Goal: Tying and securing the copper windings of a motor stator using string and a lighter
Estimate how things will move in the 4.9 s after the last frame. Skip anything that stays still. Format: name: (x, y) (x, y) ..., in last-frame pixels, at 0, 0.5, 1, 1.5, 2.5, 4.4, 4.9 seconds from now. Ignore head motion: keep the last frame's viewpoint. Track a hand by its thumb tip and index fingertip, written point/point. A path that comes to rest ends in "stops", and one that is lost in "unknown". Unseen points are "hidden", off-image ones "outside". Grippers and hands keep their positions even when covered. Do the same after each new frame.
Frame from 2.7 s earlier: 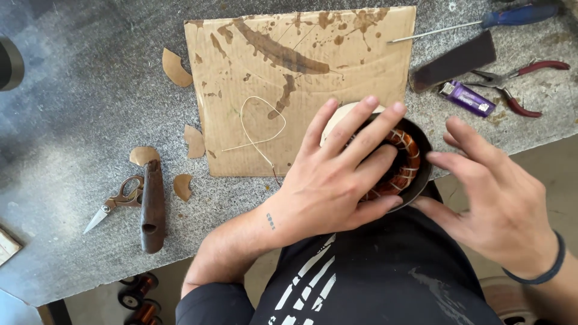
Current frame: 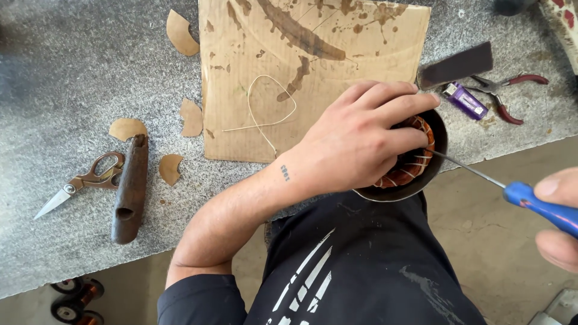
blue-handled screwdriver: (510, 190) (493, 170) (446, 217) (474, 215) (494, 200) hidden hidden
left hand: (397, 142)/(418, 142) (395, 146)/(417, 147) (389, 147)/(413, 149) (381, 144)/(412, 148) (384, 140)/(416, 146) (401, 141)/(418, 152) (383, 149)/(404, 160)
right hand: (561, 197)/(541, 185) (545, 179)/(509, 171) (465, 272)/(476, 273) (508, 257)/(510, 244) (522, 237)/(549, 270) unknown

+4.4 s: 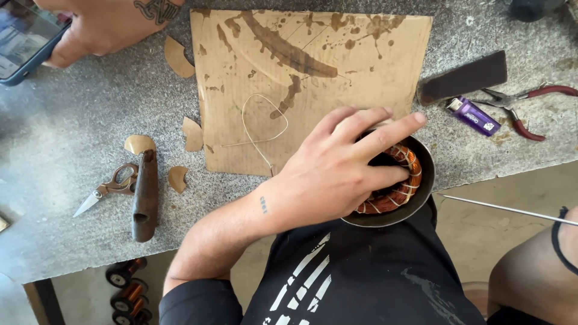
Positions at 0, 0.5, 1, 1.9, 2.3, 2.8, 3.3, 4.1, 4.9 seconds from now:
motor stator with copper windings in cream housing: (383, 173) (378, 174) (374, 171) (367, 173) (355, 179) (347, 182) (347, 183) (355, 178) (362, 174)
blue-handled screwdriver: hidden hidden (534, 123) (385, 112) stops
left hand: (378, 166)/(397, 177) (362, 171)/(383, 184) (329, 177)/(345, 161) (341, 201)/(340, 147) (329, 196)/(338, 125) (325, 197)/(334, 125) (324, 196)/(335, 127) (335, 190)/(321, 117) (327, 233)/(331, 122)

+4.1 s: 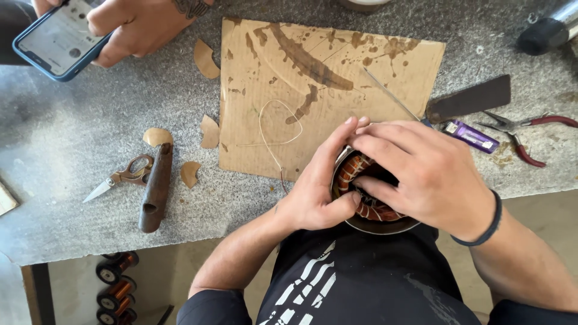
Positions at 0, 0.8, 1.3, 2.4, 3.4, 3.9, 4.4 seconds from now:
motor stator with copper windings in cream housing: (377, 182) (382, 181) (402, 213) (360, 161) (355, 157) (364, 169) (361, 170)
left hand: (356, 192)/(351, 123) (344, 234)/(360, 128) (370, 268)/(410, 179) (305, 177)/(323, 110) (374, 217)/(355, 181) (375, 207)/(366, 121) (340, 172)/(346, 148)
right hand: (357, 173)/(357, 142) (384, 233)/(433, 138) (472, 213)/(395, 147) (428, 217)/(403, 153) (357, 139)/(359, 100) (375, 190)/(373, 131) (433, 182)/(423, 149)

